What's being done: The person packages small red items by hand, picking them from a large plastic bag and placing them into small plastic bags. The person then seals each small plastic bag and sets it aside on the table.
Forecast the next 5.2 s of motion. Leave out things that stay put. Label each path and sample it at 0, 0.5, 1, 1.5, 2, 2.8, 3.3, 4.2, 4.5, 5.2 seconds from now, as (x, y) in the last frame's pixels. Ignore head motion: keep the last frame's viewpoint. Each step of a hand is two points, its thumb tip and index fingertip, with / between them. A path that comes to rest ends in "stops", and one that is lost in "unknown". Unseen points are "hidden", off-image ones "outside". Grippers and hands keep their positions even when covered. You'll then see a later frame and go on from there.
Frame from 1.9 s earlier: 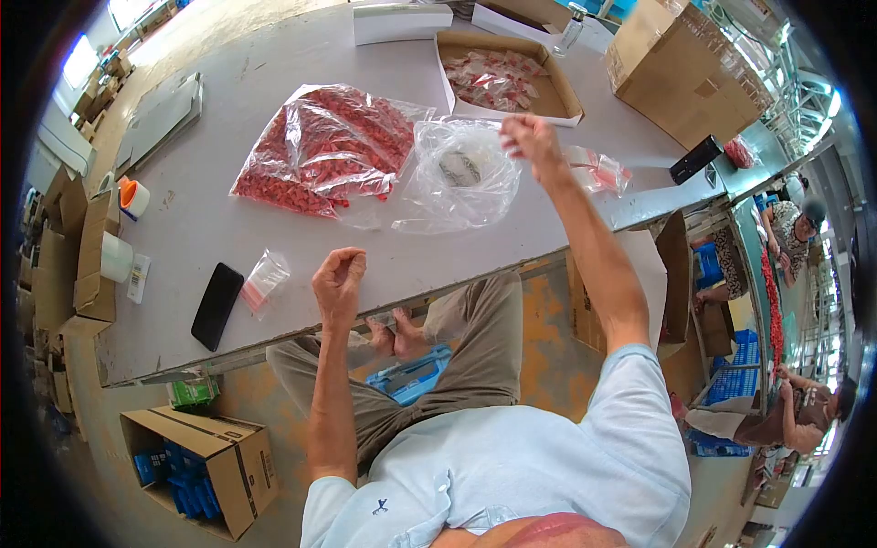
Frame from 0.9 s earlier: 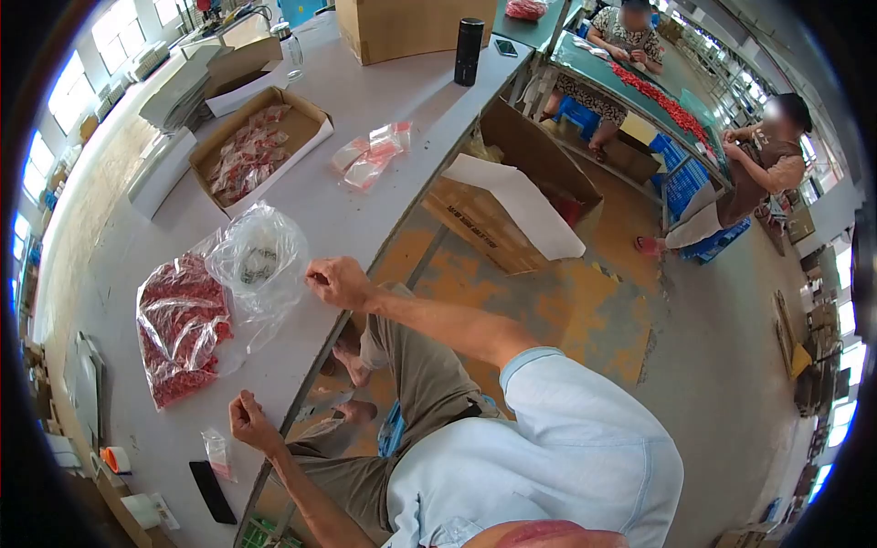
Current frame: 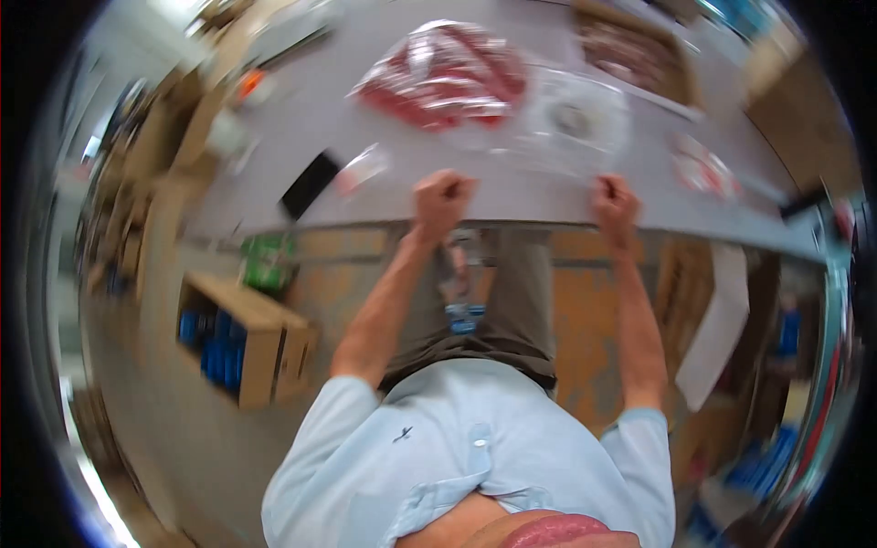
small clear zip bag: hidden hidden (376, 159) (413, 145) (463, 160) (453, 173) (459, 172) (453, 204) (426, 214) (443, 240)
left hand: (468, 181)/(459, 190) (367, 199)/(361, 197) (374, 186)/(369, 171) (388, 162)/(388, 161) (443, 163)/(447, 163) (455, 173)/(449, 175) (457, 179)/(456, 179) (448, 205)/(447, 201) (427, 225)/(425, 222) (440, 252)/(436, 246)
right hand: (599, 180)/(598, 181) (432, 177)/(430, 174) (384, 147)/(389, 149) (437, 140)/(433, 144) (487, 154)/(485, 157) (452, 169)/(457, 170) (464, 174)/(462, 177) (458, 200)/(461, 195) (428, 223)/(430, 221) (450, 250)/(453, 247)

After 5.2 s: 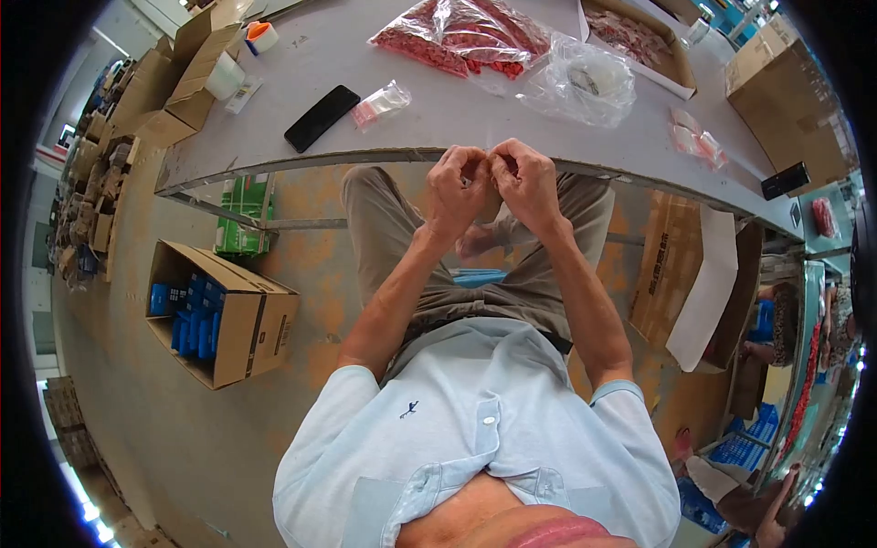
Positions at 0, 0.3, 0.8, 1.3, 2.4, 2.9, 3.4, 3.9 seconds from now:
small clear zip bag: (488, 148) (491, 150) (495, 146) (510, 133) (523, 100) (527, 101) (531, 102) (529, 95)
left hand: (483, 160)/(479, 155) (488, 167)/(485, 162) (489, 155)/(486, 154) (505, 142)/(503, 140) (517, 102)/(514, 102) stops
right hand: (496, 156)/(497, 156) (500, 160)/(502, 159) (504, 153)/(507, 153) (516, 137)/(513, 141) (531, 107)/(535, 112) (535, 103)/(537, 107) (531, 109)/(537, 111) (588, 67)/(588, 68)

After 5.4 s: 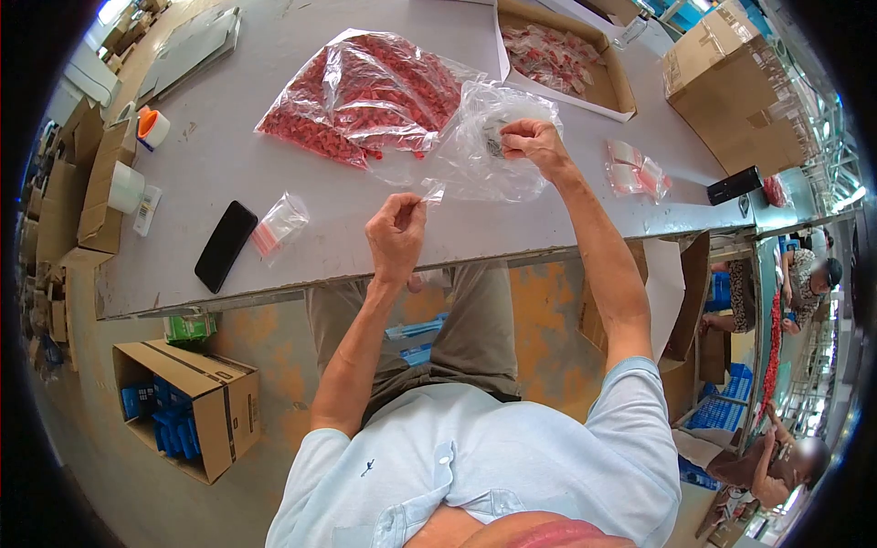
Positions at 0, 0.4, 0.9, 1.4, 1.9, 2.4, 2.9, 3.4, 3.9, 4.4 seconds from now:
small clear zip bag: (432, 192) (431, 191) (429, 191) (427, 192) (424, 194) (422, 194) (420, 195) (403, 197) (384, 197) (382, 196)
left hand: (421, 206)/(419, 203) (420, 206)/(418, 203) (420, 205)/(418, 202) (417, 203)/(416, 201) (415, 200)/(414, 200) (417, 204)/(418, 203) (410, 201)/(413, 200) (384, 201)/(388, 200) (376, 204)/(378, 201) (371, 200)/(372, 198)
right hand: (504, 135)/(501, 134) (499, 143)/(503, 134) (505, 142)/(502, 140) (509, 135)/(502, 136) (435, 199)/(428, 195) (427, 201)/(431, 193) (451, 192)/(451, 184) (456, 201)/(452, 202) (376, 161)/(378, 149) (391, 165)/(394, 153)

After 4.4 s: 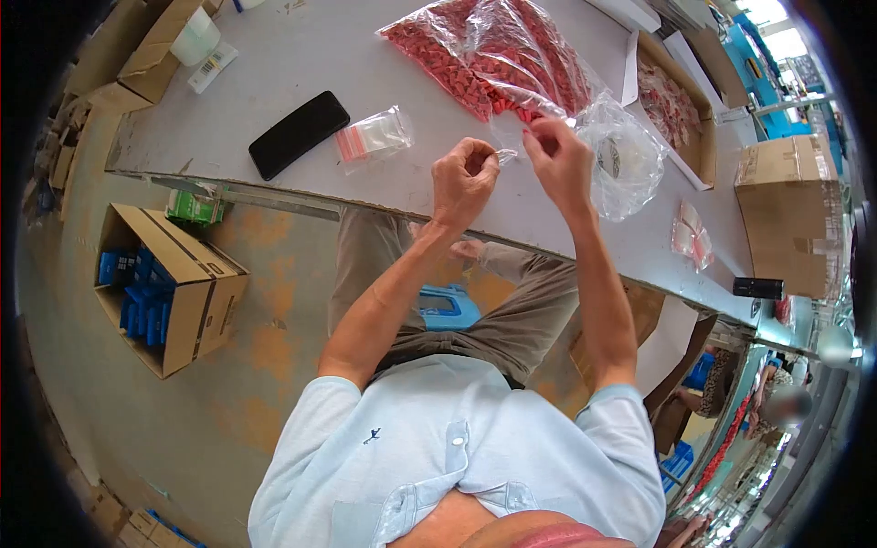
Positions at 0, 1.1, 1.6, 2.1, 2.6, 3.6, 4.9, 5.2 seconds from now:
small clear zip bag: (506, 158) (507, 161) (508, 160) (508, 159) (510, 166) (529, 176) (523, 196) (533, 205)
small red plastic piece: (528, 118) (503, 160) (504, 158) (504, 158) (512, 167) (527, 186) (519, 200) (530, 208)
left hand: (493, 156)/(493, 155) (497, 160)/(495, 159) (497, 159)/(495, 158) (496, 157)/(495, 156) (502, 163)/(502, 160) (509, 160)/(511, 159) (517, 188)/(516, 185) (517, 187)/(517, 184)
right hand: (529, 134)/(535, 124) (504, 123)/(505, 113) (509, 124)/(507, 114) (522, 141)/(525, 131) (511, 161)/(511, 160) (541, 177)/(539, 176) (540, 194)/(538, 192) (549, 203)/(551, 200)

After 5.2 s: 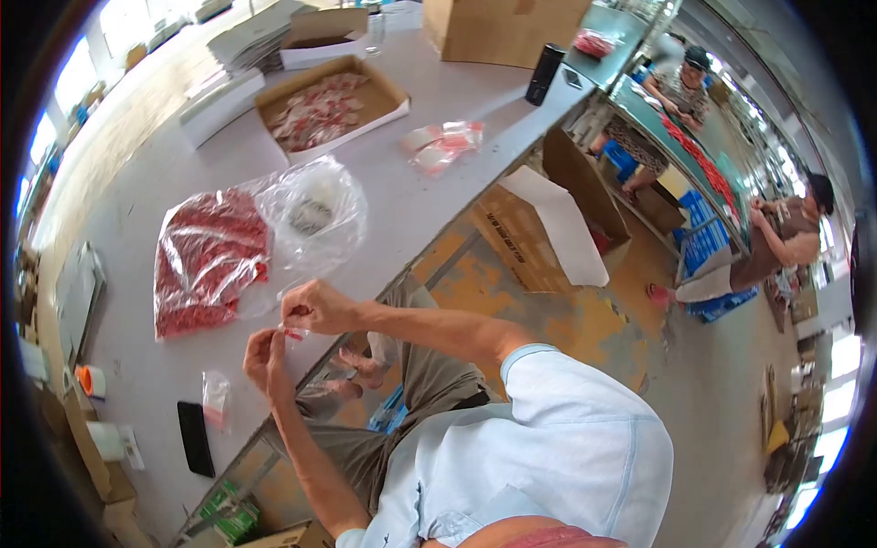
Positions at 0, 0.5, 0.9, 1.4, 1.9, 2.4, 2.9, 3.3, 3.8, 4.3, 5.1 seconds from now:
small clear zip bag: (292, 332) (298, 334) (301, 334) (297, 336) (292, 339) (294, 341) (301, 346) (299, 140) hidden hidden hidden
small red plastic piece: (293, 336) (300, 338) (301, 337) (296, 342) (292, 347) (294, 348) (298, 353) hidden hidden hidden hidden
left hand: (278, 333)/(276, 332) (282, 334)/(280, 333) (284, 335)/(281, 330) (283, 335)/(282, 335) (281, 335)/(280, 331) (283, 337)/(282, 334) (288, 339)/(289, 338) (276, 335)/(277, 332) (278, 392)/(271, 393) (231, 414)/(220, 411) (242, 403)/(220, 394)
right hand: (290, 323)/(289, 319) (305, 330)/(303, 330) (308, 325)/(304, 323) (306, 330)/(307, 326) (287, 325)/(287, 326) (288, 331)/(288, 331) (303, 340)/(301, 340) (311, 134)/(308, 137) (264, 350)/(262, 350) (221, 375)/(221, 382) (218, 364)/(224, 366)

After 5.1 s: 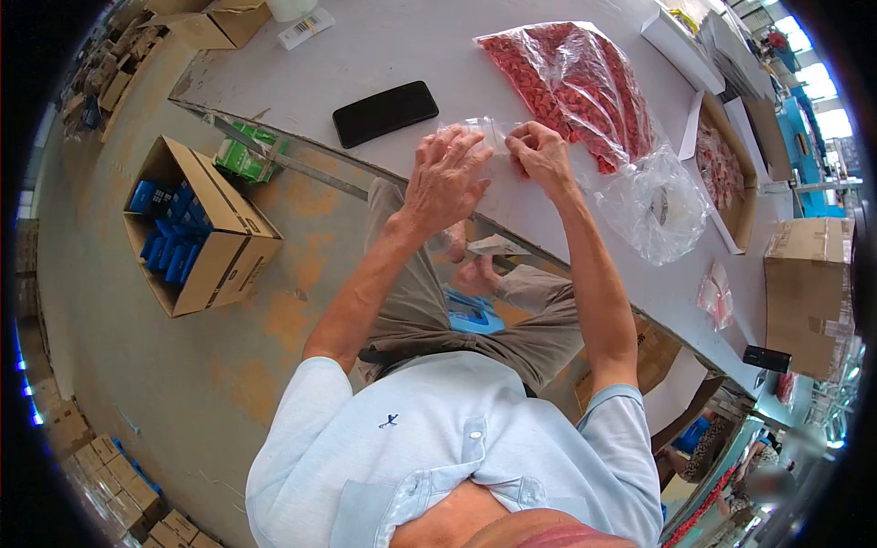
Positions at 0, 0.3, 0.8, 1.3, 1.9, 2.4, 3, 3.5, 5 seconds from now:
small clear zip bag: (493, 138) (519, 139) (557, 179) (576, 185) (571, 202) (582, 197) (586, 196) (583, 206) (594, 207)
left hand: (484, 180)/(488, 151) (483, 180)/(485, 152) (543, 181)/(538, 176) (563, 189)/(556, 190) (569, 202)/(565, 199) (580, 202)/(578, 199) (576, 203)/(573, 198) (580, 212)/(581, 209) (587, 207)/(585, 204)
right hand: (511, 137)/(508, 143) (534, 134)/(531, 135) (576, 185)/(571, 182) (572, 197)/(576, 194) (581, 198)/(575, 199) (590, 203)/(587, 202) (592, 202)/(585, 202) (588, 209)/(585, 208) (649, 203)/(650, 196)

